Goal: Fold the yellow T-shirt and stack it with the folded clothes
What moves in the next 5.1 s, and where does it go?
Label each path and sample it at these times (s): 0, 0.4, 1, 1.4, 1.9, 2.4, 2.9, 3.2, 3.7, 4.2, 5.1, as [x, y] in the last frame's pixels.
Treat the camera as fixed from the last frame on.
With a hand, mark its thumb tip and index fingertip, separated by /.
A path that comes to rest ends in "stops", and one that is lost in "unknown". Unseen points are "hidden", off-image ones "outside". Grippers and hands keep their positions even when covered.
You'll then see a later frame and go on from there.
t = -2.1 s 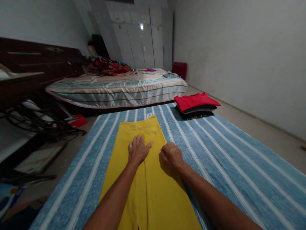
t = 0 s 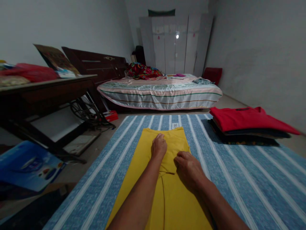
left hand: [162, 140]/[165, 136] [160, 139]/[162, 134] [159, 139]/[163, 135] [161, 141]/[165, 137] [170, 142]/[169, 138] [173, 142]/[169, 136] [165, 141]/[167, 141] [169, 142]/[169, 141] [171, 142]/[170, 139] [172, 143]/[173, 143] [162, 135]/[165, 134]
right hand: [179, 163]/[178, 168] [179, 166]/[174, 167] [181, 166]/[174, 167] [180, 165]/[175, 167] [179, 169]/[176, 173] [181, 158]/[179, 161] [179, 144]/[179, 146] [183, 143]/[183, 143] [179, 142]/[176, 144] [180, 143]/[182, 148] [174, 148]/[171, 148]

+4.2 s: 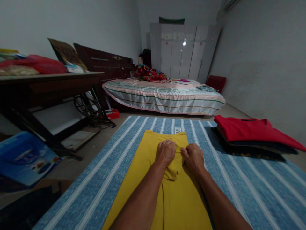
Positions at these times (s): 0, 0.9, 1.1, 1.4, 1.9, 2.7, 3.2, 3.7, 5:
yellow T-shirt: [164, 178] [164, 178] [163, 179] [165, 184] [166, 183] stops
left hand: [174, 147]/[176, 148] [165, 138]/[168, 137] [167, 138]/[170, 140] [174, 176]/[172, 172] [170, 177]/[173, 178] [168, 183]/[178, 178] [175, 183]/[175, 183] [174, 185]/[174, 191] [166, 183]/[168, 186]
right hand: [183, 148]/[185, 153] [177, 153]/[174, 153] [177, 152]/[174, 154] [177, 153]/[175, 153] [177, 153]/[177, 156] [177, 154]/[176, 155] [177, 155]/[177, 157] [176, 154]/[177, 157] [175, 156]/[178, 158]

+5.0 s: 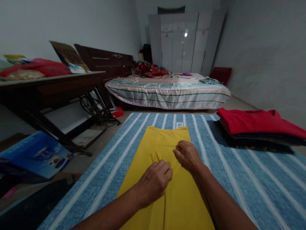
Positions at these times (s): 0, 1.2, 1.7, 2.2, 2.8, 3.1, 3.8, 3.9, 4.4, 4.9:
yellow T-shirt: [166, 174] [165, 173] [166, 174] [165, 174] [166, 180] [165, 182] [164, 181] stops
left hand: [166, 176]/[168, 179] [165, 153]/[166, 154] [173, 143]/[171, 136] [173, 142]/[171, 135] [173, 147]/[170, 139] [161, 160]/[163, 151] [155, 170]/[156, 175] [154, 170]/[155, 174] [154, 171]/[155, 173] [156, 172]/[155, 177]
right hand: [176, 151]/[178, 152] [170, 153]/[175, 152] [163, 160]/[174, 143] [163, 159]/[175, 143] [165, 161]/[176, 145] [165, 161]/[176, 145] unknown

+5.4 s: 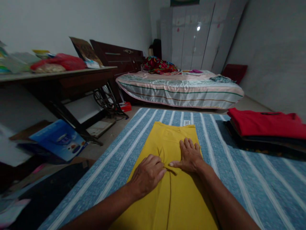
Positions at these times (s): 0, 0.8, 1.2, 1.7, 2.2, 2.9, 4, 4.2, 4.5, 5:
yellow T-shirt: [170, 171] [170, 207] [171, 222] outside outside outside outside outside outside outside
left hand: [164, 170]/[162, 171] [165, 183]/[166, 170] [166, 191]/[167, 174] outside outside outside outside outside outside outside
right hand: [170, 163]/[181, 141] [173, 165]/[181, 144] [175, 191]/[181, 167] outside outside outside outside outside outside outside

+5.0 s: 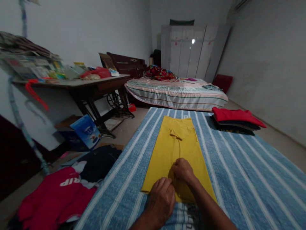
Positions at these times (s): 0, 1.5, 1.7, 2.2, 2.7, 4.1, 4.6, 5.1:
left hand: [171, 191]/[174, 194] [173, 191]/[177, 195] [174, 191]/[177, 195] [173, 191]/[174, 191] [149, 180]/[148, 171] [169, 142]/[168, 137] [171, 142]/[171, 137] [175, 145]/[175, 139]
right hand: [176, 168]/[175, 170] [172, 153]/[173, 159] [174, 154]/[174, 158] [172, 148]/[174, 153] [173, 143]/[175, 144] [174, 138]/[176, 140] [176, 139]/[176, 139] [178, 153]/[180, 154]

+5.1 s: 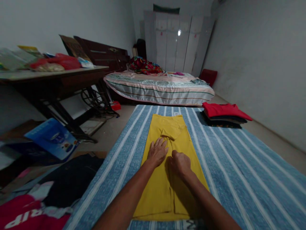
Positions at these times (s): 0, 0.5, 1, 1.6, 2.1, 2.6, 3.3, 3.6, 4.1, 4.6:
yellow T-shirt: [168, 160] [171, 160] [171, 158] [172, 158] [171, 158] [170, 161] [168, 159] [167, 150] [172, 144] [169, 143]
left hand: [167, 149]/[166, 142] [169, 148]/[170, 149] [174, 141]/[171, 140] [173, 143]/[172, 142] [173, 141]/[176, 141] [176, 143]/[178, 143] [187, 141]/[185, 138] [192, 139]/[189, 133] unknown
right hand: [171, 159]/[173, 159] [175, 179]/[176, 179] [176, 183]/[176, 180] [174, 185]/[175, 182] [179, 171]/[179, 171] [179, 165]/[186, 153] [179, 163]/[186, 152] [180, 160]/[188, 149] [181, 158]/[191, 147] [182, 157]/[191, 148]

